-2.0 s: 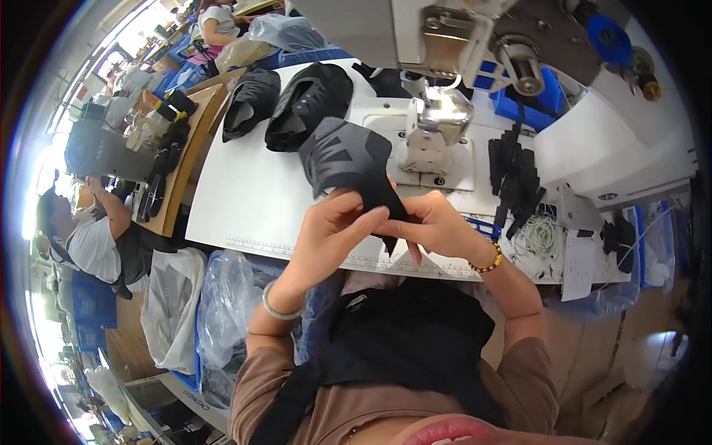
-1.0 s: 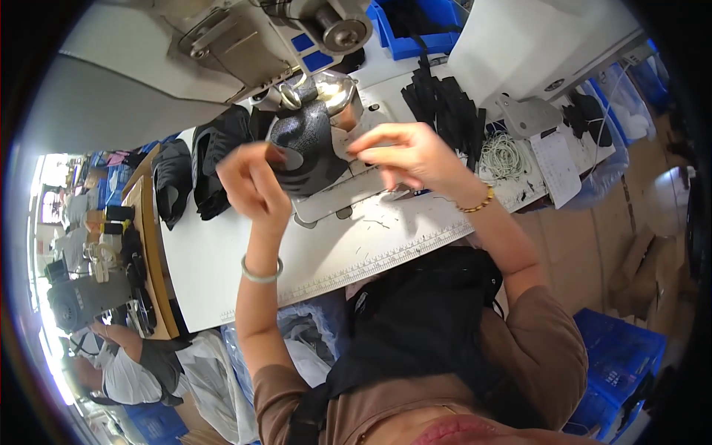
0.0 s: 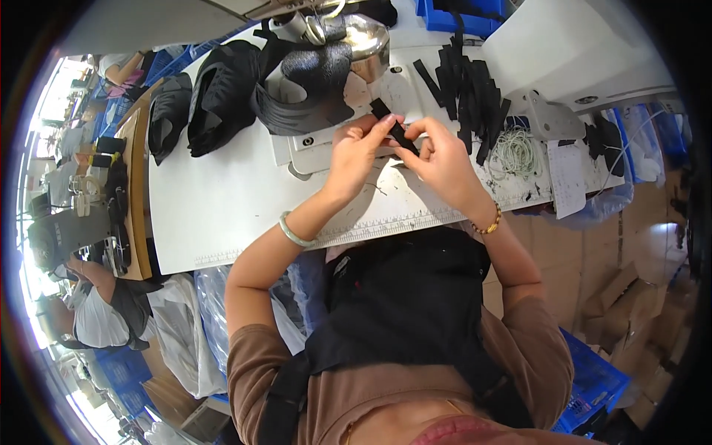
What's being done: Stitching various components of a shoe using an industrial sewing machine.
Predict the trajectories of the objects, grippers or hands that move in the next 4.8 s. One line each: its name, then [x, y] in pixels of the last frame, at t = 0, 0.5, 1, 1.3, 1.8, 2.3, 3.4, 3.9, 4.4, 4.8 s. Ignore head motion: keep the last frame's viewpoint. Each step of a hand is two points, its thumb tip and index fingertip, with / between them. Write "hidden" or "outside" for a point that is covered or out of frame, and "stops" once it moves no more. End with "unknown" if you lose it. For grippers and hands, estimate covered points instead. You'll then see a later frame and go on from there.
black webbing strip: [395, 128] [397, 131] [409, 146] [413, 149] [396, 144] [386, 141] [371, 176] stops
left hand: [390, 117]/[400, 124] [389, 124]/[397, 131] [389, 136]/[390, 118] [403, 146]/[409, 129] [390, 145]/[395, 132] [375, 143]/[385, 134] [346, 175]/[349, 184] [359, 174]/[362, 176] [355, 170]/[353, 175] [355, 166]/[358, 171]
right hand: [405, 148]/[415, 137] [407, 139]/[409, 138] [419, 132]/[418, 132] [422, 143]/[419, 136] [403, 142]/[406, 134] [396, 151]/[402, 138] [385, 199]/[386, 172] [388, 206]/[386, 183] [384, 199]/[386, 174] [383, 200]/[386, 174]

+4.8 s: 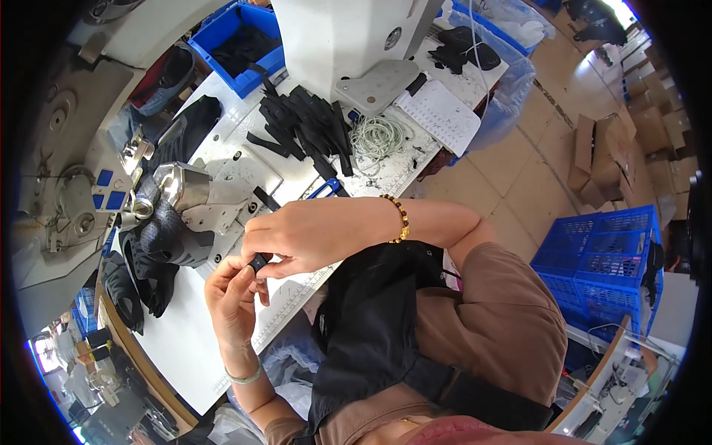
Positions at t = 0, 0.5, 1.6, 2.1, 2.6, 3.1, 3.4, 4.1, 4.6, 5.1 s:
black webbing strip: [257, 263] [255, 269] [254, 265] [256, 265] [257, 265] [255, 265] [255, 267] [268, 279] [277, 269] [276, 254]
left hand: [241, 265]/[250, 265] [238, 273]/[246, 271] [233, 273]/[241, 268] [240, 274]/[247, 274] [240, 274]/[246, 275] [239, 273]/[245, 271] [238, 273]/[244, 270] [256, 280]/[260, 280] [262, 274]/[266, 276] [262, 258]/[268, 261]

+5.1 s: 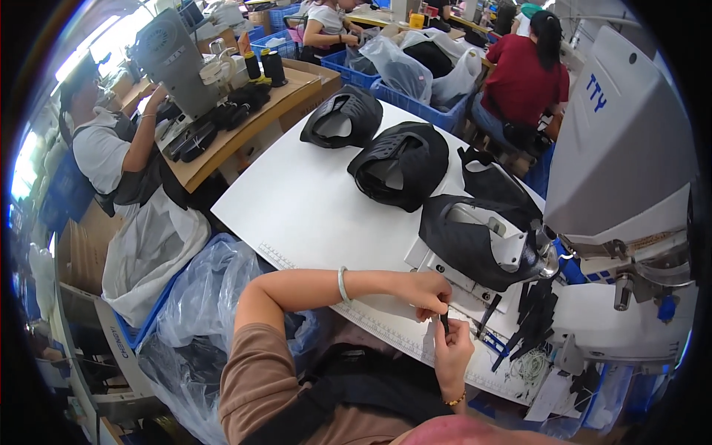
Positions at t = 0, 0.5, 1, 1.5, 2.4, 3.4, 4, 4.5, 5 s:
black shoe upper: [476, 239] [476, 239] [476, 239] [476, 239] [476, 239] [476, 239] [470, 273] [482, 272] [480, 270]
black webbing strip: [444, 319] [446, 324] [458, 310] [451, 320] [454, 314] [463, 316] [517, 256] stops
left hand: [444, 310]/[435, 311] [444, 314]/[435, 316] [452, 307]/[454, 299] [447, 312]/[450, 306] [452, 309]/[448, 305] [458, 306]/[455, 309] [516, 245]/[508, 246] [515, 247]/[506, 251] [518, 248]/[508, 252]
right hand: [438, 324]/[446, 325] [440, 329]/[446, 329] [455, 319]/[466, 313] [457, 318]/[460, 312] [455, 318]/[461, 309] [475, 328]/[489, 315] [511, 275]/[521, 286] [506, 289]/[530, 270] unknown

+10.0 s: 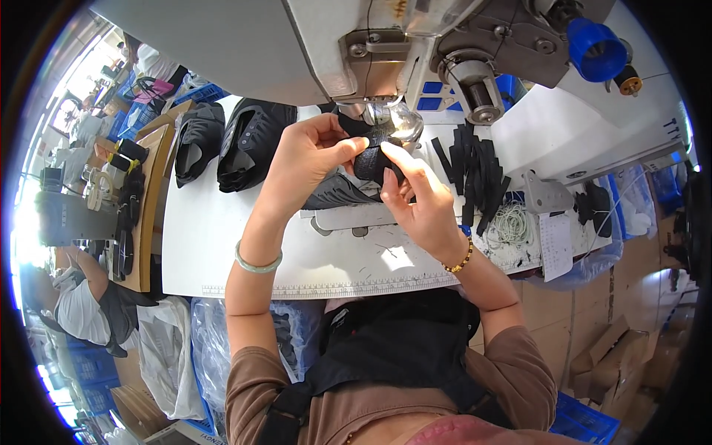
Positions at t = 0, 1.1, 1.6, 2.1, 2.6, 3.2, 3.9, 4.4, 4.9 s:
black shoe upper: [356, 176] [352, 171] [353, 172] [352, 179] [346, 181] [264, 222] [245, 231] [263, 227] [281, 239]
black webbing strip: [375, 140] [372, 137] [376, 137] [376, 143] hidden hidden hidden [295, 230] [318, 321]
metal thread snips: hidden hidden hidden hidden hidden [395, 248] [347, 236] [317, 228] hidden
left hand: [362, 139]/[356, 144] [354, 126]/[359, 126] [350, 112]/[352, 120] [355, 122]/[360, 127] [355, 118]/[356, 124] [243, 224]/[229, 211] [276, 227]/[285, 217] [283, 235]/[285, 225] [228, 256]/[239, 236]
right hand: [387, 179]/[387, 147] [380, 177]/[387, 148] [391, 164]/[406, 150] [396, 176]/[411, 162] [413, 161]/[424, 148] [294, 206]/[307, 198] [288, 227]/[265, 217] [317, 251]/[290, 250] [322, 304]/[302, 304]

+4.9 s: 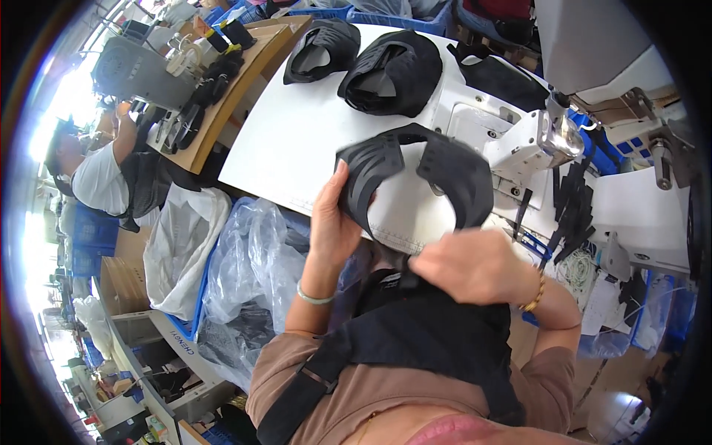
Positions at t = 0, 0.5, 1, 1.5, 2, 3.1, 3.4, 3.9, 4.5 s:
black shoe upper: [414, 178] [300, 41] [330, 49] stops
black webbing strip: [521, 214] [521, 214] [521, 214] [521, 214] [521, 214] [521, 214] [521, 214] [523, 221] [540, 235]
black shoe upper: [392, 73] [392, 73] [392, 73] [401, 68] [378, 27] [518, 137] [519, 137] [487, 144] [487, 144]
left hand: [343, 169]/[364, 154] [270, 54]/[269, 50] [391, 64]/[375, 54] [400, 81]/[381, 66] [355, 58]/[357, 83] [532, 95]/[536, 90] [519, 87]/[527, 83] [503, 240]/[509, 233] [527, 219]/[543, 213]
right hand: [434, 261]/[420, 252] [437, 216]/[423, 194] [445, 212]/[435, 193] [444, 212]/[432, 199] [442, 203]/[439, 181] [540, 153]/[529, 147] [546, 159]/[533, 158] [517, 219]/[529, 215] [538, 231]/[535, 228]

